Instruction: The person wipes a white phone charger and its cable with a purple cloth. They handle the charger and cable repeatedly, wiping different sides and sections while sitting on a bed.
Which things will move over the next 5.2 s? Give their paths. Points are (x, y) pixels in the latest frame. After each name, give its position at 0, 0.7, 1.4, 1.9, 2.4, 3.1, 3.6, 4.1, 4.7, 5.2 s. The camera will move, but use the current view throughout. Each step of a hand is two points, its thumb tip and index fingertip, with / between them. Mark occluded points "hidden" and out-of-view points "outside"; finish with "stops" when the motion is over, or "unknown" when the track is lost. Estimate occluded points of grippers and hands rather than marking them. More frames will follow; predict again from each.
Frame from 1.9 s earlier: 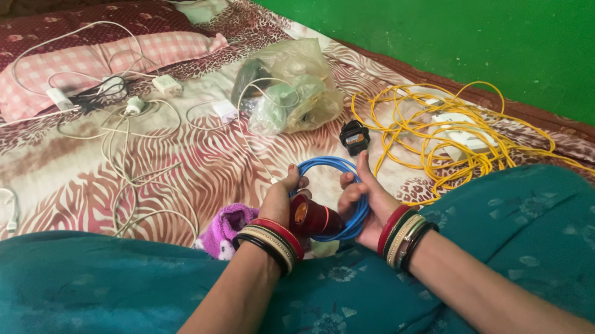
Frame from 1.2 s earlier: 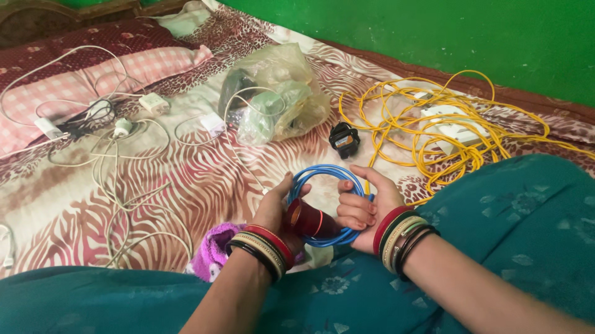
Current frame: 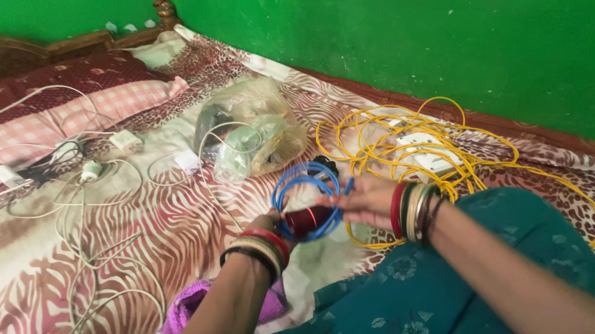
coiled blue cable with maroon holder: (308, 206) (316, 151) (324, 164) (305, 177) outside stops
white phone charger: (187, 161) (187, 161) (187, 161) (187, 161) (187, 161) (187, 161) (187, 161) (187, 161) (137, 193) (128, 203)
white charging cable: (201, 148) (201, 148) (201, 148) (201, 148) (201, 148) (201, 148) (163, 260) (279, 301) (306, 316) (273, 320)
left hand: (280, 205)/(287, 206) (298, 159)/(301, 166) (303, 180)/(293, 177) (300, 191)/(296, 190) (273, 232)/(278, 229) (213, 274)/(222, 272) (195, 249)/(207, 242) outside (242, 271)/(262, 263) (232, 268)/(248, 267)
right hand: (336, 201)/(326, 192) (335, 162)/(343, 152) (341, 174)/(339, 159) (338, 165)/(333, 160) (336, 201)/(322, 198) (267, 285)/(248, 260) outside/(201, 327) (216, 234)/(183, 227) (253, 212)/(241, 220) (282, 303)/(266, 304)

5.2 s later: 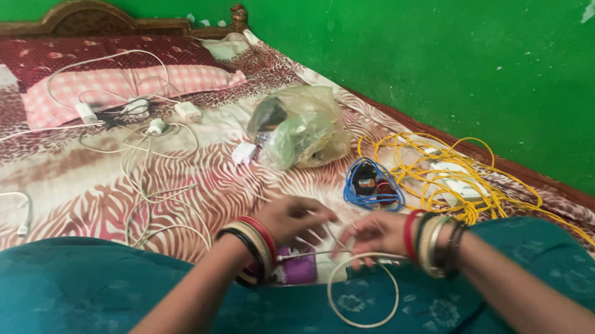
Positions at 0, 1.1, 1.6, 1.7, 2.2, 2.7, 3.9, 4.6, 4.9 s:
white phone charger: (244, 153) (274, 182) (290, 241) (288, 240) (282, 241) (275, 213) (277, 220) (268, 222) (260, 217)
white charging cable: (358, 258) (305, 272) (367, 283) (365, 290) (335, 286) (327, 295) (315, 302) (314, 300) (332, 285)
left hand: (325, 216)/(330, 222) (271, 237)/(279, 234) (282, 228)/(272, 204) (290, 247)/(284, 224) (287, 249)/(281, 231) (280, 199)/(287, 201) (278, 205)/(282, 209) (263, 204)/(267, 208) (252, 197)/(260, 203)
right hand: (354, 256)/(337, 256) (289, 226)/(284, 216) (346, 260)/(338, 258) (327, 251)/(322, 249) (301, 264)/(305, 263) (291, 241)/(289, 241) (291, 232)/(289, 253) (288, 239)/(281, 254) (316, 234)/(309, 229)

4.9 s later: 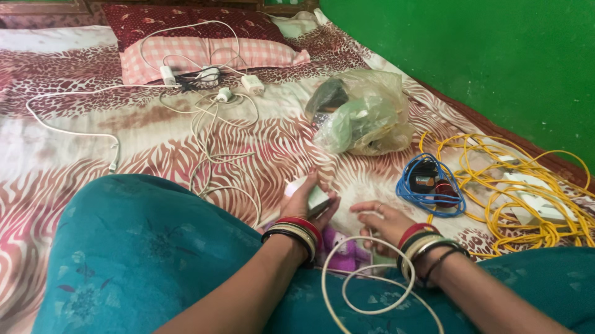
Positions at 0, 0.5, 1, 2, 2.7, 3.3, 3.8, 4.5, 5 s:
white phone charger: (308, 194) (283, 195) (318, 204) hidden (329, 231) (338, 210) (324, 208) (327, 209) (321, 201)
white charging cable: (372, 269) (343, 246) (348, 236) (341, 259) (339, 253) (345, 245) (340, 246) (335, 242) (336, 236)
purple patterned cloth: (342, 252) (315, 246) (342, 185) (301, 189) (338, 203) (351, 208) (343, 212) (344, 207) (339, 198)
left hand: (309, 171)/(314, 178) (257, 170)/(283, 176) (300, 176)/(319, 173) (279, 184)/(311, 178) (301, 180)/(324, 179) (306, 180)/(319, 189) (318, 178)/(338, 182) (308, 168)/(328, 172) (305, 154)/(341, 166)
right hand: (363, 218)/(355, 213) (301, 260)/(306, 241) (348, 181)/(352, 171) (307, 214)/(308, 197) (347, 207)/(343, 198) (359, 189)/(361, 209) (334, 196)/(339, 203) (340, 196)/(343, 205) (328, 176)/(333, 192)

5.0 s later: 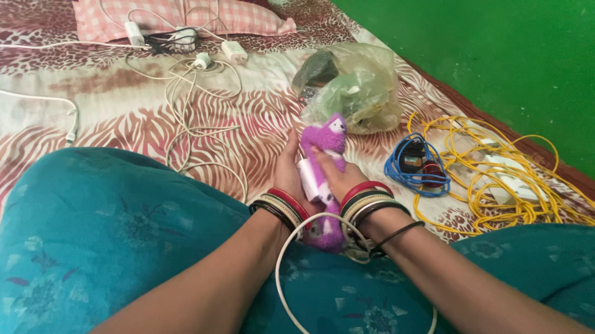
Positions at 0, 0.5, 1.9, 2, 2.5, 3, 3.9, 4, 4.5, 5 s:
white phone charger: (310, 179) hidden hidden (301, 184) (314, 180) (316, 186) (319, 196) (322, 208) (319, 206) (315, 205)
white charging cable: (324, 215) (324, 220) (316, 217) (315, 218) (323, 219) (308, 233) (319, 240) (320, 239) (323, 253) (336, 259)
purple patterned cloth: (326, 176) (312, 171) (313, 177) (318, 178) (345, 180) (318, 182) (326, 207) (332, 216) (306, 209) (313, 220)
left hand: (294, 129)/(331, 143) (282, 140)/(310, 139) (288, 138)/(318, 139) (295, 138)/(317, 140) (287, 148)/(309, 144) (313, 165)/(329, 165) (306, 170)/(339, 177) (306, 174)/(342, 185) (272, 171)/(306, 177) (280, 190)/(288, 194)
right hand: (317, 153)/(320, 171) (298, 180)/(297, 172) (296, 163)/(299, 176) (312, 156)/(321, 178) (363, 169)/(356, 138) (299, 160)/(292, 168) (328, 160)/(326, 168) (326, 147)/(317, 164) (305, 205)/(294, 181) (309, 220)/(302, 205)

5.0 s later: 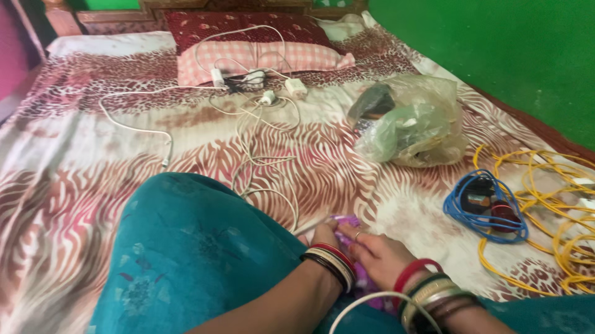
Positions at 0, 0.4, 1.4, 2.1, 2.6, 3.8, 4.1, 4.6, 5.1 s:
white phone charger: (361, 234) (358, 233) (351, 224) (381, 171) (397, 189) (447, 206) (457, 201) (475, 193) (493, 184)
white charging cable: (379, 295) (367, 277) (361, 269) (503, 309) stops
purple patterned cloth: (358, 250) (374, 266) (389, 245) (411, 219) (436, 219) (491, 253) (494, 269) (517, 288) (484, 266)
left hand: (327, 216)/(334, 220) (351, 203)/(354, 199) (330, 186)/(350, 196) (362, 121)/(390, 131) (367, 123)/(426, 128) (451, 110)/(439, 113) (481, 121)/(438, 109) (564, 162)/(473, 153) (563, 200)/(473, 162)
right hand: (353, 250)/(347, 234) (369, 231)/(369, 218) (386, 219)/(390, 210) (417, 192)/(405, 160) (440, 181)/(427, 156) (475, 197)/(495, 178) (472, 208)/(463, 181) (506, 256)/(507, 220) (505, 201)/(501, 176)

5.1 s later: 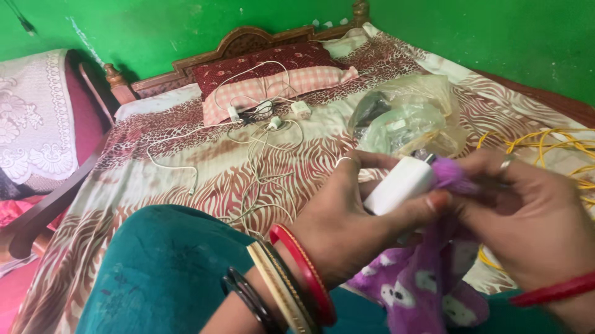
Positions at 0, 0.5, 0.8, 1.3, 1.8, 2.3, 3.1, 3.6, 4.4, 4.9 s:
white phone charger: (400, 186) (383, 195) (373, 194) (345, 184) (381, 192) (381, 194) (388, 200) (382, 194) (430, 218) (399, 207)
purple patterned cloth: (430, 264) (412, 254) (411, 253) (414, 233) (424, 247) (427, 252) (428, 243) (424, 242) (446, 282) (421, 279)
left hand: (437, 195)/(396, 166) (393, 180)/(376, 175) (378, 173)/(358, 173) (347, 160)/(333, 167) (389, 176)/(365, 172) (388, 171)/(364, 178) (396, 186)/(369, 178) (390, 179)/(372, 177) (445, 194)/(422, 148) (394, 176)/(375, 156)
right hand: (442, 198)/(438, 174) (430, 161)/(394, 158) (418, 173)/(407, 160) (444, 145)/(444, 125) (437, 189)/(425, 161) (436, 175)/(432, 148) (437, 167)/(407, 167) (435, 208)/(425, 167) (451, 182)/(426, 179) (443, 198)/(422, 184)

